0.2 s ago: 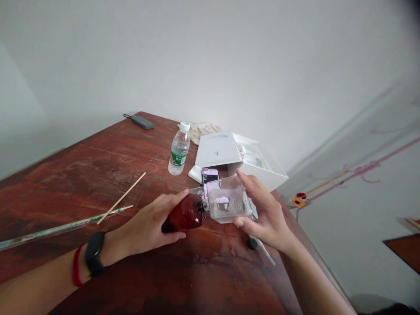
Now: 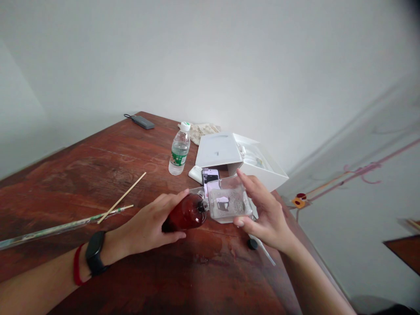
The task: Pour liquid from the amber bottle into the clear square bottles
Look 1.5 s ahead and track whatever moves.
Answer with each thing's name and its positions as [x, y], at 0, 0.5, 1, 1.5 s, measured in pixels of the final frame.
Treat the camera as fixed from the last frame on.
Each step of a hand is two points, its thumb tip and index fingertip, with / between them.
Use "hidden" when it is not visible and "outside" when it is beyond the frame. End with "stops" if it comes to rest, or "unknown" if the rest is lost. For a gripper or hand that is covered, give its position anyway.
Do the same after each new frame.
right hand: [231, 222]/[237, 170] [232, 223]/[238, 170] [232, 227]/[237, 172] [232, 233]/[238, 175]

